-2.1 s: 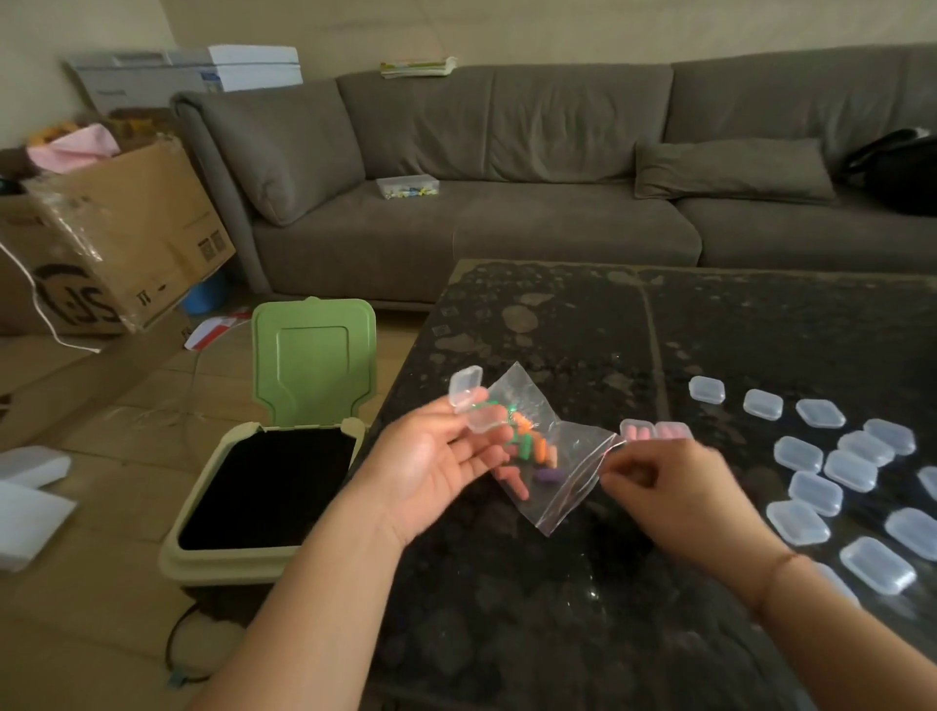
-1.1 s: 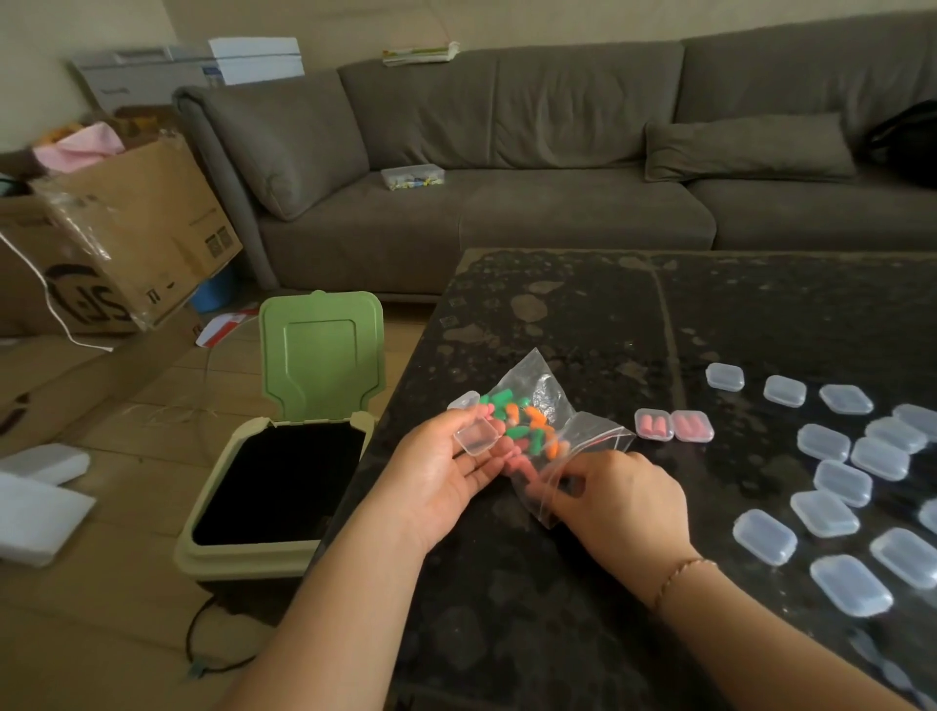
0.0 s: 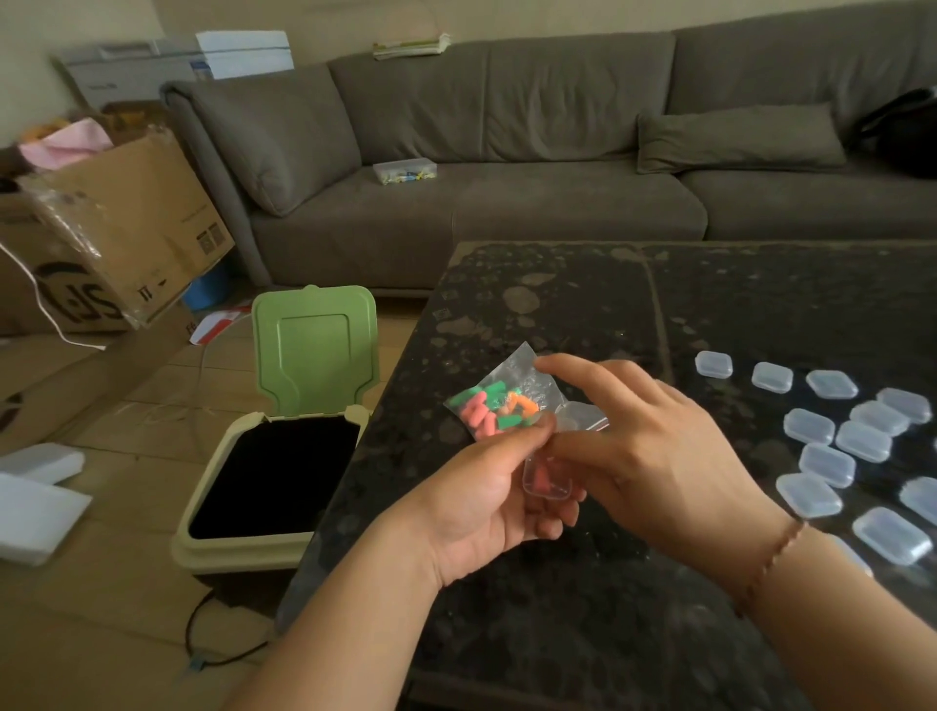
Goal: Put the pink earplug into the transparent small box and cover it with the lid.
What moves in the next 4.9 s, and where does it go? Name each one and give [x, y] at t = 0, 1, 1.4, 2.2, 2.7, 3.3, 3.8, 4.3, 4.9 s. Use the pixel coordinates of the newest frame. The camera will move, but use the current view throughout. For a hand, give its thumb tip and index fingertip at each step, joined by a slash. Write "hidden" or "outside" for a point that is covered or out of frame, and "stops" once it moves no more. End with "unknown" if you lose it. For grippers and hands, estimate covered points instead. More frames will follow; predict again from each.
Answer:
small transparent box: [549, 471] [465, 408] [475, 401] [555, 434] [542, 432] [591, 429] [742, 403] [722, 414] [722, 414]
small transparent box: [852, 554] [852, 554] [852, 554] [852, 554] [852, 554] [852, 554] [852, 554] [799, 488] [739, 396]
clear zip bag of earplugs: [512, 406] [530, 414] [520, 406] stops
pink foam earplug: [542, 476] [462, 427] [470, 420] [542, 446] [528, 440] [649, 418] [735, 403] [715, 414] [715, 414]
pink foam earplug: hidden hidden [568, 439] [557, 436] [545, 434] [664, 415] [749, 402] [728, 414] [728, 414]
left hand: [558, 415]/[591, 455] [454, 378]/[491, 393] [473, 372]/[503, 384] [540, 397]/[579, 401] [535, 399]/[565, 394] [621, 428]/[599, 380] [708, 447]/[700, 414] [775, 517]/[763, 445] [709, 426]/[658, 361]
right hand: [564, 470]/[549, 468] [506, 453]/[531, 462] [560, 438]/[580, 438] [558, 425]/[564, 381] [592, 395]/[574, 380] [597, 456]/[571, 387] [737, 403]/[740, 379] [758, 371]/[741, 363] [697, 400]/[700, 382]

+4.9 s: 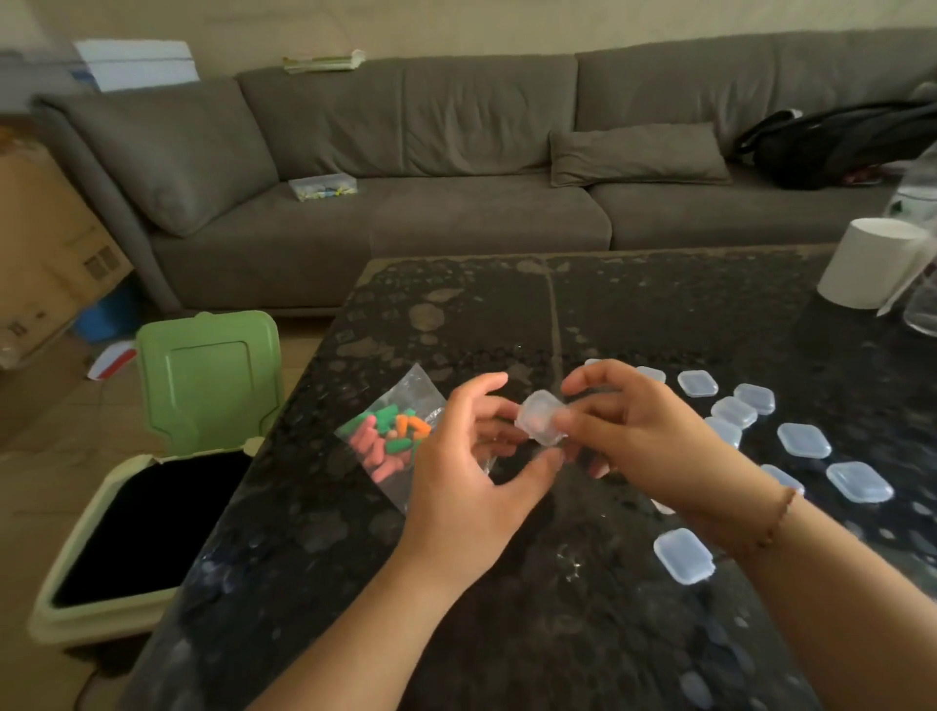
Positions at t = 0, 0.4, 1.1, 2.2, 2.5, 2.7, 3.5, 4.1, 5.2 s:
small transparent box: [542, 418] [481, 441] [449, 426] [381, 442] [297, 428] [289, 444] [272, 449] [272, 448] [269, 456]
clear zip bag of earplugs: [392, 435] [392, 435] [392, 435] [392, 435] [421, 450] [405, 446] [395, 433] [394, 427] [401, 447]
left hand: [557, 440]/[513, 379] [491, 418]/[524, 410] [481, 418]/[500, 405] [439, 441]/[459, 412] [351, 430]/[360, 407] [341, 434]/[347, 409] [349, 436]/[348, 414] [349, 433]/[350, 411] [356, 426]/[366, 425]
right hand: [552, 414]/[556, 396] [516, 415]/[501, 400] [491, 438]/[506, 442] [467, 422]/[463, 415] [463, 480]/[446, 475] [419, 465]/[425, 470] [368, 462]/[416, 466] [368, 457]/[423, 474] [376, 479]/[402, 483]

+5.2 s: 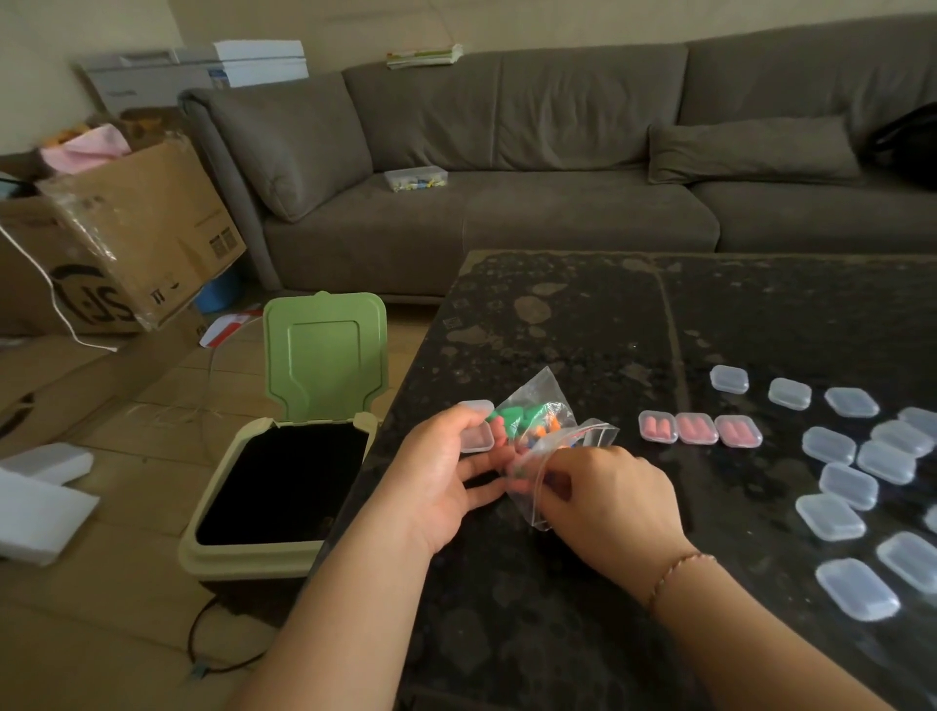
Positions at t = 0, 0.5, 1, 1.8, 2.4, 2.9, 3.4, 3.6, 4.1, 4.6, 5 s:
small transparent box: [474, 428] [474, 409] [532, 421] [463, 404] [467, 413] [470, 416] [517, 427] [557, 452] [563, 454] [595, 441] [717, 419]
clear zip bag of earplugs: [542, 435] [552, 449] [552, 449] [547, 446] [536, 432] [543, 434] [569, 425] stops
pink foam earplug: hidden [596, 479] [527, 431] [456, 422] [462, 429] [465, 432] [504, 438] [538, 457] [545, 460] [628, 438] [690, 422]
pink foam earplug: hidden hidden hidden hidden hidden hidden [603, 469] [567, 466] [568, 468] [655, 441] [720, 421]
left hand: [496, 410]/[502, 410] [491, 391]/[501, 393] [546, 402]/[572, 406] [466, 379]/[482, 388] [468, 388]/[482, 394] [472, 391]/[488, 402] [515, 388]/[556, 422] [566, 409]/[591, 452] [565, 401]/[603, 450] [618, 445]/[598, 390] [698, 454]/[669, 407]
right hand: [516, 465]/[533, 472] [589, 470]/[600, 478] [531, 427]/[533, 439] [558, 479]/[544, 480] [522, 451]/[547, 446] [532, 443]/[552, 446] [611, 472]/[603, 465] [582, 459]/[571, 456] [588, 434]/[574, 433] [597, 493]/[588, 447] [706, 434]/[710, 401]

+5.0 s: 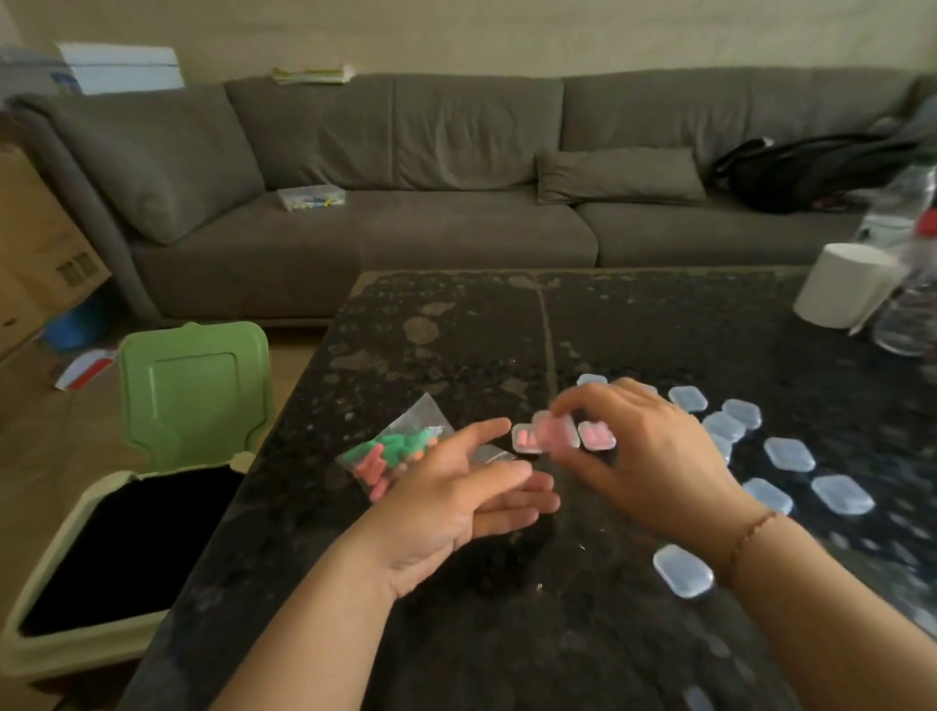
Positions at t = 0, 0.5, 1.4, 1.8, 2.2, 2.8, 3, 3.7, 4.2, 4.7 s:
small transparent box: [555, 431] [625, 428] [582, 439] stops
small transparent box: hidden hidden [505, 420] [475, 436] [458, 428] [447, 430] [446, 443] [335, 474] [331, 468] [370, 449]
clear zip bag of earplugs: [398, 447] [398, 447] [398, 447] [398, 447] [398, 447] [398, 447] [398, 447] [408, 467] [409, 468] [412, 496]
pink foam earplug: [548, 432] [617, 430] hidden hidden hidden hidden hidden [600, 434] stops
pink foam earplug: [562, 431] hidden hidden hidden hidden hidden hidden [612, 433] stops
left hand: [535, 467]/[521, 422] [515, 461]/[524, 441] [457, 396]/[530, 429] [468, 427]/[496, 414] [461, 426]/[487, 419] [467, 444]/[478, 421] [456, 460]/[468, 429] [364, 447]/[355, 434] [343, 421]/[368, 435] [360, 419]/[419, 427]
right hand: [551, 445]/[552, 413] [621, 422]/[617, 416] [506, 439]/[499, 365] [478, 443]/[486, 420] [481, 427]/[486, 434] [473, 428]/[473, 434] [484, 408]/[474, 386] [412, 479]/[402, 478] [417, 478]/[432, 474] [371, 456]/[396, 457]

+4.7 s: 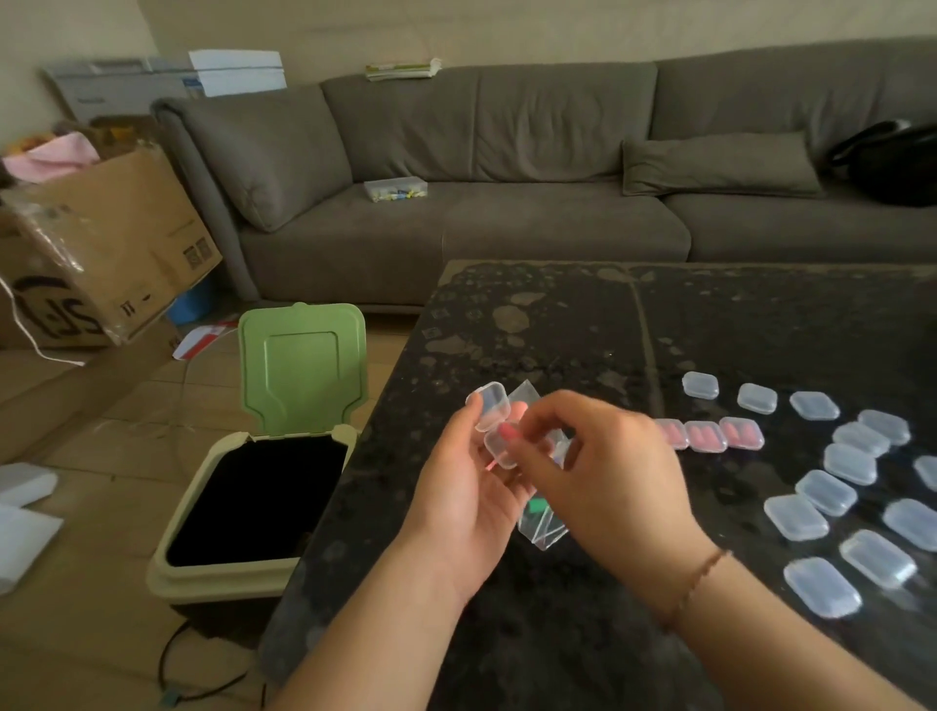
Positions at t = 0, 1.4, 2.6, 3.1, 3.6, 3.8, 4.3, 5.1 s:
small transparent box: [498, 427] [445, 432] [511, 417] [516, 426] [533, 440] [540, 449] [690, 415] [791, 432]
clear zip bag of earplugs: [539, 476] [515, 439] [525, 428] stops
pink foam earplug: [509, 432] [445, 452] [510, 441] [508, 448] [525, 452] [531, 453] [675, 414] [775, 431]
pink foam earplug: hidden hidden [532, 426] [524, 442] [540, 449] [546, 452] [694, 414] [790, 432]
left hand: [481, 398]/[535, 411] [434, 399]/[471, 414] [494, 383]/[551, 401] [507, 388]/[552, 408] [551, 443]/[542, 401] [563, 454]/[540, 395] [643, 448]/[625, 406] [642, 453]/[656, 437]
right hand: [499, 433]/[522, 436] [504, 468]/[517, 455] [523, 445]/[536, 426] [517, 457]/[516, 444] [579, 411]/[570, 399] [545, 454]/[539, 416] [660, 432]/[665, 382] [801, 438]/[786, 396]

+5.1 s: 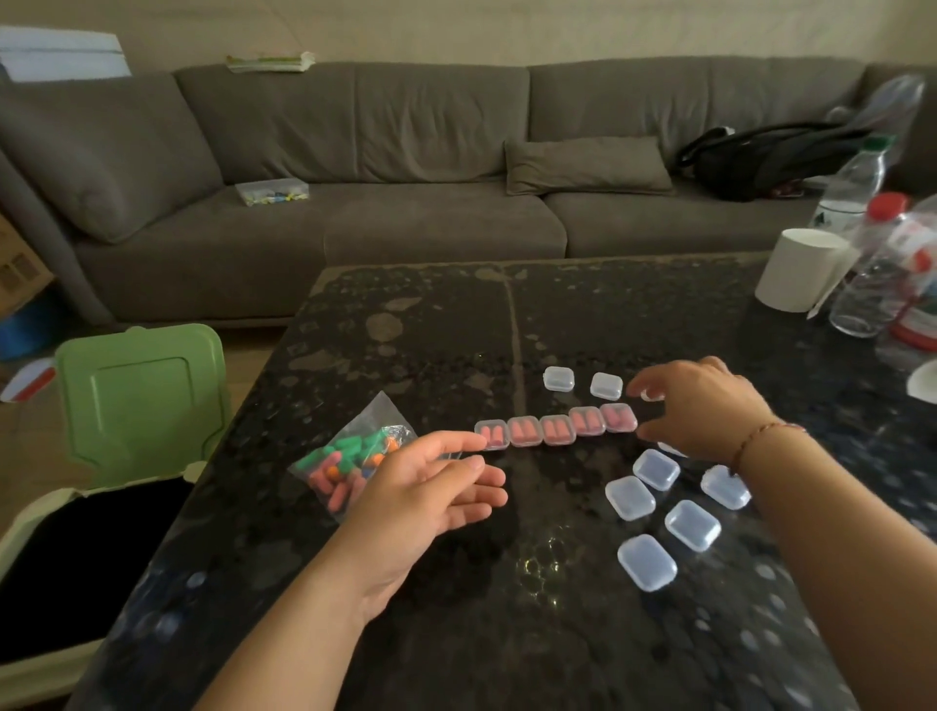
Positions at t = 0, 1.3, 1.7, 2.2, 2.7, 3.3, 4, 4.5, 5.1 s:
small transparent box: [656, 469] [431, 461] [420, 443] [419, 444] [419, 445] [418, 476] [245, 403] [267, 419] [276, 422]
left hand: [480, 460]/[493, 442] [407, 451]/[440, 431] [378, 417]/[447, 429] [388, 439]/[443, 437] [395, 445]/[441, 440] [397, 466]/[453, 472] [242, 401]/[276, 389] [248, 419]/[288, 410] [270, 421]/[301, 412]
right hand: [635, 421]/[624, 383] [422, 475]/[430, 452] [417, 459]/[404, 419] [440, 441]/[443, 446] [437, 435]/[435, 435] [425, 419]/[415, 415] [379, 480]/[385, 479] [376, 483]/[379, 465] [334, 503]/[368, 476]

